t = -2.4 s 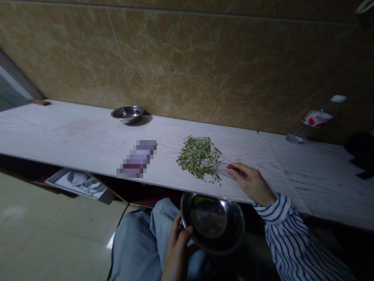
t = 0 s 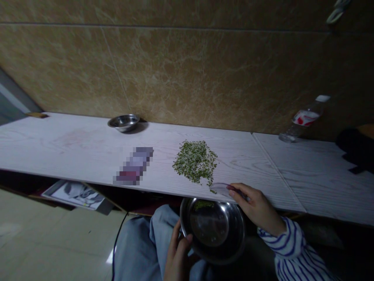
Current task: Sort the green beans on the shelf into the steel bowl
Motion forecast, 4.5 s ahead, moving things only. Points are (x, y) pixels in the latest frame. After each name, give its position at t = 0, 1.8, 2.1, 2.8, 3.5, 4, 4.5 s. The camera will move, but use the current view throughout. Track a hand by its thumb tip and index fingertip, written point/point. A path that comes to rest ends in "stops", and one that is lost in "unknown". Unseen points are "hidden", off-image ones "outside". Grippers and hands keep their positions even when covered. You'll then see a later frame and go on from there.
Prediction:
clear plastic scraper: (222, 189) (222, 184) (221, 183) (220, 183) (212, 186) (210, 188) (213, 180)
right hand: (230, 191)/(225, 189) (230, 186)/(227, 185) (229, 185)/(225, 184) (227, 185)/(223, 184) (221, 187)/(217, 185) (219, 189)/(215, 188) (219, 182)/(216, 181)

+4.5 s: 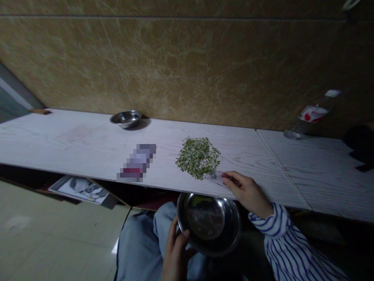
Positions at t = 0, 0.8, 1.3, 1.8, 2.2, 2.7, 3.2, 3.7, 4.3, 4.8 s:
clear plastic scraper: (216, 177) (219, 168) (212, 173) (212, 174) (221, 177) (230, 179) (221, 181) (236, 170) (227, 175) (227, 179)
right hand: (223, 179)/(219, 178) (224, 171)/(220, 169) (218, 174)/(214, 174) (219, 176)/(215, 175) (227, 179)/(223, 177) (237, 182)/(234, 181) (229, 183)/(225, 183) (242, 173)/(239, 172) (236, 176)/(232, 176) (235, 182)/(232, 181)

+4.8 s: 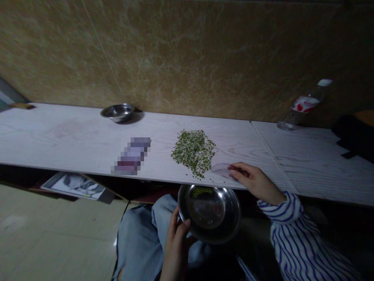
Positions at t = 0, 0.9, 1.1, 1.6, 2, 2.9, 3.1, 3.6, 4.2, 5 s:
clear plastic scraper: (221, 169) (217, 173) (215, 174) (213, 175) (212, 175) (205, 177) (210, 174) (205, 173) (208, 165) (211, 171)
right hand: (229, 172)/(226, 171) (224, 176)/(220, 175) (221, 177)/(219, 176) (220, 177)/(217, 177) (218, 177)/(215, 176) (213, 179)/(209, 179) (216, 177)/(213, 175) (211, 174)/(208, 173) (215, 168)/(212, 167) (217, 174)/(214, 173)

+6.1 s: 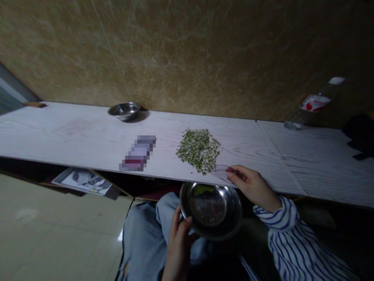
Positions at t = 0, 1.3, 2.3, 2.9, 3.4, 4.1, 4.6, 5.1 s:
large steel bowl: (210, 209) (207, 208) (206, 208) (201, 207) (197, 206) (201, 208) (196, 207) (195, 210)
clear plastic scraper: (220, 171) (214, 171) (208, 168) (203, 167) (200, 167) (205, 171) (210, 167) (226, 164)
left hand: (189, 214)/(183, 200) (186, 214)/(180, 200) (183, 214)/(180, 202) (180, 213)/(175, 202) (176, 214)/(171, 201) (179, 214)/(174, 201) (176, 208)/(173, 199) (175, 205)/(178, 196)
right hand: (226, 174)/(223, 173) (221, 173)/(218, 173) (214, 171)/(211, 171) (211, 171)/(207, 170) (208, 169)/(204, 169) (213, 173)/(209, 172) (215, 169)/(215, 168) (229, 164)/(232, 165)

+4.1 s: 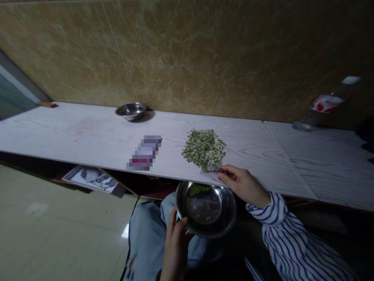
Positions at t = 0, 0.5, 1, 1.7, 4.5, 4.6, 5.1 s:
large steel bowl: (206, 208) (201, 208) (200, 210) (202, 202) stops
clear plastic scraper: (211, 172) (216, 168) (233, 165) (223, 162) (204, 157) (203, 157) (206, 160)
left hand: (185, 214)/(180, 201) (182, 208)/(178, 199) (181, 205)/(184, 196) (183, 204)/(180, 193) (182, 200)/(180, 191) stops
right hand: (219, 174)/(215, 173) (221, 170)/(221, 169) (235, 165)/(238, 166) (228, 163)/(227, 164) (211, 158)/(210, 159) (211, 158)/(210, 160) (214, 160)/(213, 162)

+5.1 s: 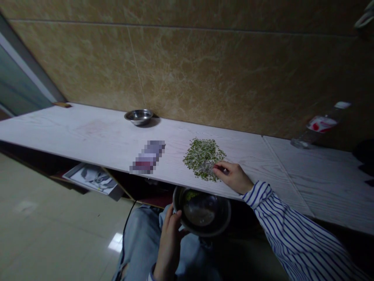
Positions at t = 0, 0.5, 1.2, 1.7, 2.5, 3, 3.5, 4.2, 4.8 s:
clear plastic scraper: (206, 169) (203, 169) (201, 173) (209, 179) (208, 178) (211, 175) (206, 177) (203, 176) (203, 174)
right hand: (214, 169)/(212, 171) (211, 171)/(210, 173) (208, 174)/(206, 177) (216, 180)/(214, 181) (216, 180)/(214, 182) (218, 177)/(216, 179) (214, 179)/(211, 181) (211, 178)/(208, 180) (211, 176)/(207, 177)

